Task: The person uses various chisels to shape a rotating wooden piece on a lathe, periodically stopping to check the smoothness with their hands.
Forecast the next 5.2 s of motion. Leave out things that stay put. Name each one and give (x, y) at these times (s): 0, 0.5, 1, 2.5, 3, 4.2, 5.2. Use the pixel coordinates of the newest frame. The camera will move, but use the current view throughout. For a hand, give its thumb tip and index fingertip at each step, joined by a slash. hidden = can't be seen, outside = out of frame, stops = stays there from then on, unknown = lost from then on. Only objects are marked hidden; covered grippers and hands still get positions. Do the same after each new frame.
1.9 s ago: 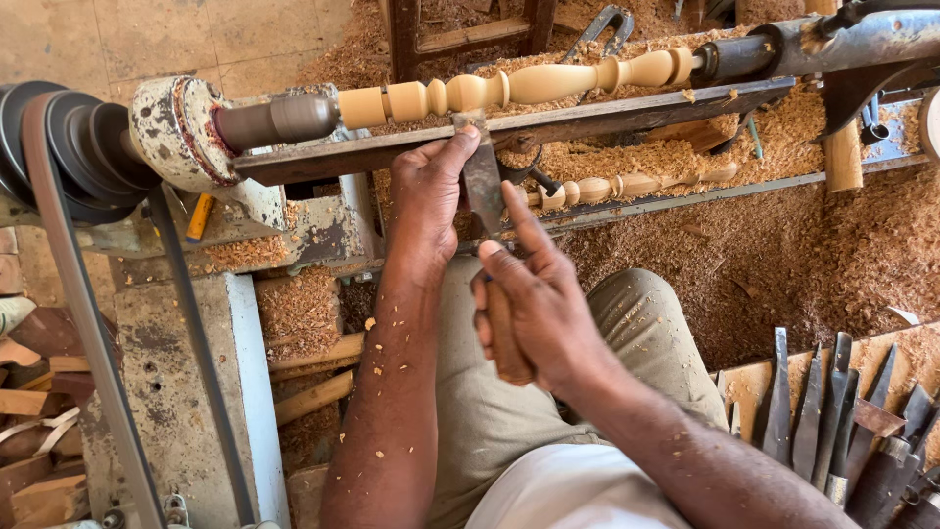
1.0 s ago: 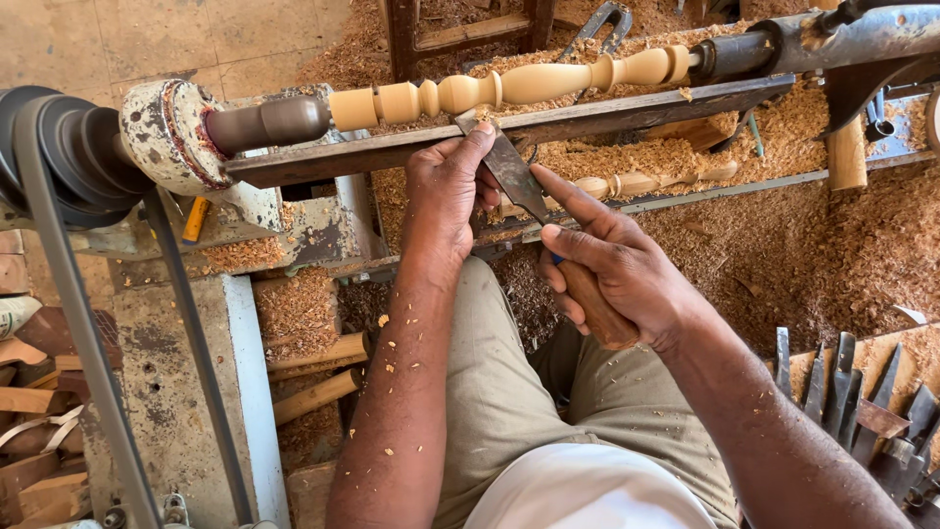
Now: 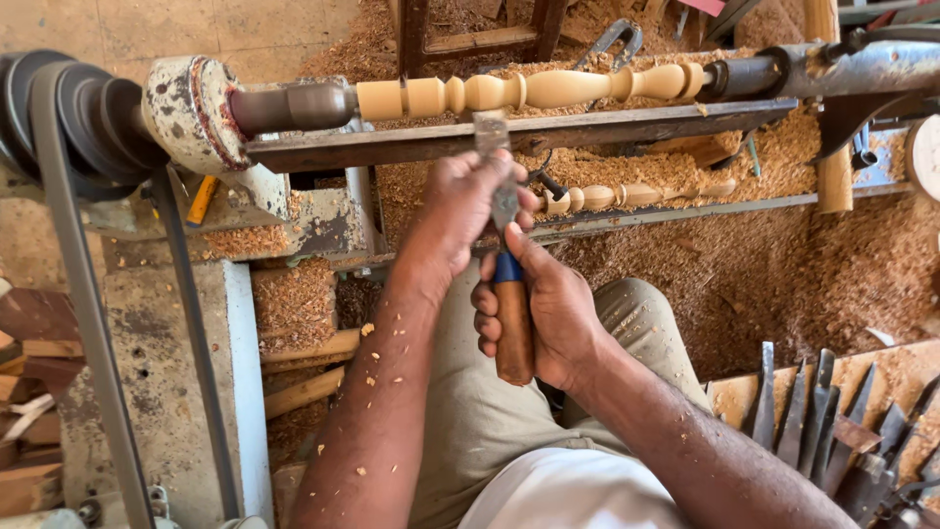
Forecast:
flat chisel with wooden handle and blue collar: (505, 244) (482, 243) (439, 229) (512, 238) (499, 236) (469, 229) (547, 227)
left hand: (502, 154)/(519, 176) (498, 150)/(509, 181) (490, 149)/(487, 186) (519, 139)/(526, 174) (519, 142)/(522, 175) (515, 143)/(509, 180) (533, 145)/(542, 167)
right hand: (516, 225)/(487, 268) (495, 223)/(465, 266) (456, 213)/(412, 241) (519, 213)/(496, 258) (507, 214)/(482, 257) (486, 206)/(447, 244) (553, 211)/(546, 259)

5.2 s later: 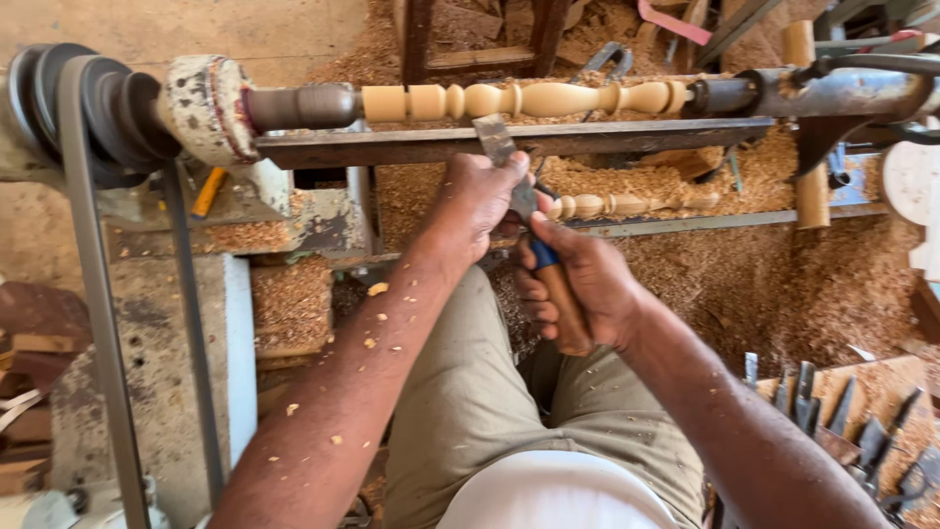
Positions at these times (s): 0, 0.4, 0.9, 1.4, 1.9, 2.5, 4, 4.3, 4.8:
flat chisel with wooden handle and blue collar: (535, 232) (515, 234) (548, 209) (540, 208) (502, 237) (490, 242) (461, 249) (458, 250) (454, 252)
left hand: (522, 154)/(530, 175) (475, 149)/(492, 156) (480, 135)/(493, 144) (477, 131)/(496, 142) (466, 144)/(479, 150) (460, 144)/(473, 155) (463, 139)/(478, 147) stops
right hand: (540, 216)/(532, 262) (531, 238)/(513, 197) (557, 201)/(523, 155) (546, 202)/(511, 154) (510, 242)/(502, 189) (498, 245)/(493, 191) (451, 242)/(475, 183) (446, 240)/(468, 181) (443, 241)/(470, 180)

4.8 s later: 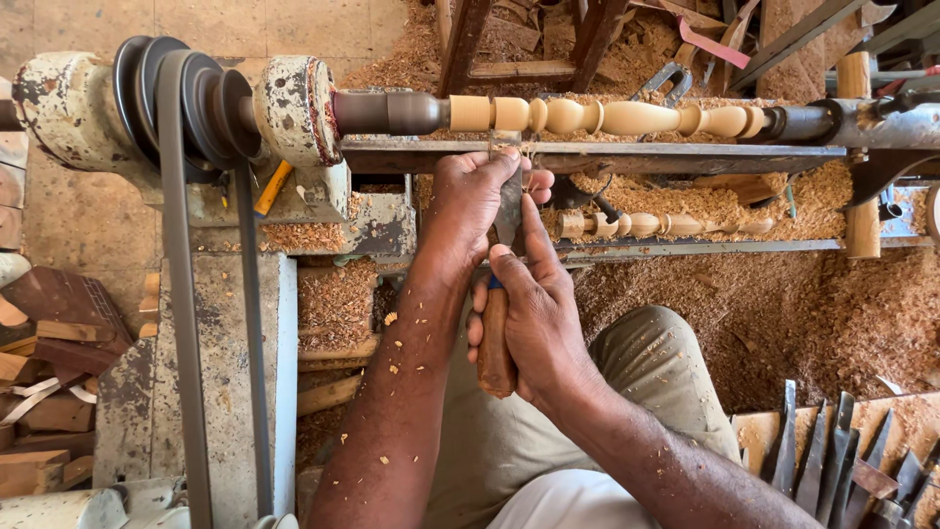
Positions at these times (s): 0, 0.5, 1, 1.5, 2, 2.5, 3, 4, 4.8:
flat chisel with wooden handle and blue collar: (501, 262) (506, 262) (504, 259) (526, 257) (566, 245) (510, 257) (498, 257) (563, 243) (590, 230)
left hand: (511, 150)/(526, 162) (514, 150)/(530, 161) (512, 149)/(526, 162) (514, 152)/(530, 165) (530, 156)/(541, 165) (516, 154)/(529, 167) (516, 152)/(527, 168) (521, 150)/(534, 166) (537, 148)/(540, 174)
right hand: (502, 251)/(525, 192) (503, 250)/(527, 194) (505, 252)/(527, 193) (526, 250)/(536, 193) (575, 244)/(562, 183) (514, 256)/(536, 201) (501, 252)/(527, 202) (578, 241)/(561, 189) (602, 234)/(574, 182)

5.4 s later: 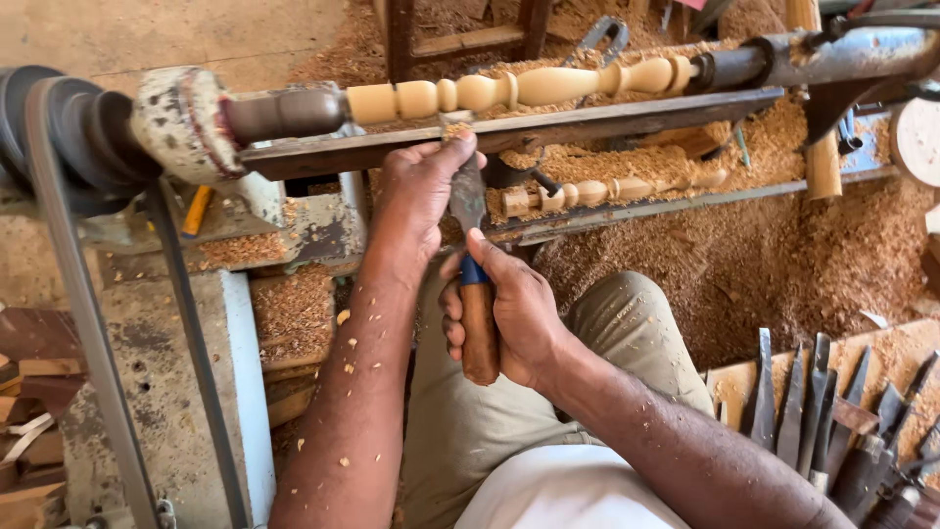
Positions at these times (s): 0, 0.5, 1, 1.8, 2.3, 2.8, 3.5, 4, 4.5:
flat chisel with wooden handle and blue collar: (472, 245) (424, 251) (387, 206) (443, 260) (468, 257) (518, 237) (655, 223) (863, 442) (801, 468)
left hand: (469, 136)/(475, 156) (477, 134)/(475, 170) (461, 150)/(436, 189) (474, 156)/(475, 200) (473, 154)/(480, 193) (485, 152)/(497, 185) (514, 154)/(504, 170) unknown
right hand: (479, 232)/(454, 269) (444, 230)/(414, 262) (383, 203)/(369, 191) (461, 236)/(433, 272) (474, 234)/(456, 275) (519, 229)/(515, 270) (629, 246)/(640, 272) (794, 433)/(803, 436) (749, 468)/(758, 467)

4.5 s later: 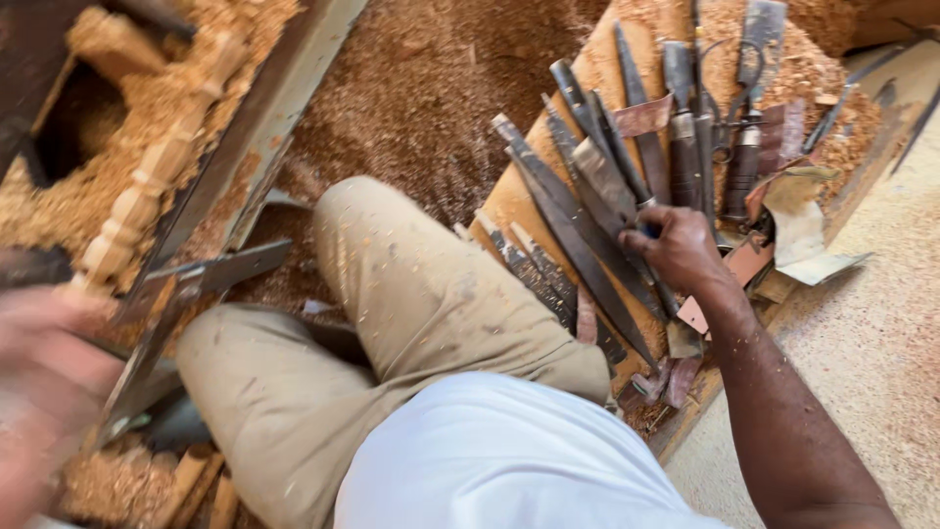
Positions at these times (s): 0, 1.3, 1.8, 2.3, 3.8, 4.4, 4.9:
flat chisel with wooden handle and blue collar: (639, 223) (632, 292) (632, 292) (632, 292) hidden hidden hidden
long dark all-metal tapered chisel: hidden hidden (683, 232) (342, 272) outside outside outside
right hand: (623, 240)/(638, 227) (591, 163)/(594, 150) (637, 177)/(650, 164) (490, 323)/(487, 274) outside outside outside

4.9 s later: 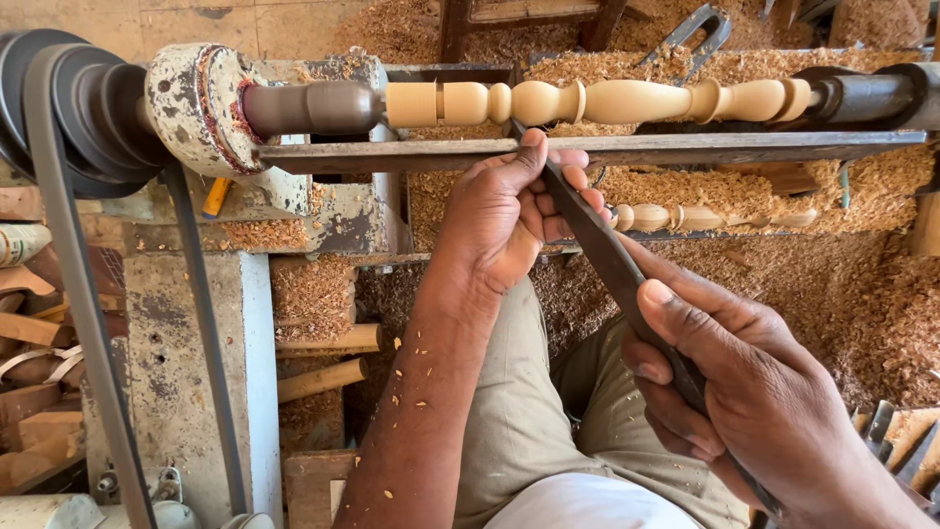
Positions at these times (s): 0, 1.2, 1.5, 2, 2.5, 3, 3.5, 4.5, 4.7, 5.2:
long dark all-metal tapered chisel: (639, 301) (654, 293) (656, 295) (644, 298) (654, 309) (670, 317) (667, 314) (673, 250) (643, 268) (503, 325)
left hand: (530, 132)/(575, 159) (534, 141)/(570, 165) (535, 138)/(573, 163) (539, 145)/(571, 163) (539, 143)/(575, 161) (550, 148)/(587, 170) (545, 145)/(583, 165) (551, 136)/(562, 165) (547, 138)/(556, 166) (535, 179)/(536, 201)
right hand: (662, 302)/(614, 247) (682, 292)/(624, 253) (687, 293)/(626, 252) (665, 325)/(631, 259) (671, 314)/(630, 256) (684, 322)/(643, 269) (687, 322)/(655, 266) (678, 278)/(658, 214) (657, 296)/(634, 233) (497, 383)/(483, 368)

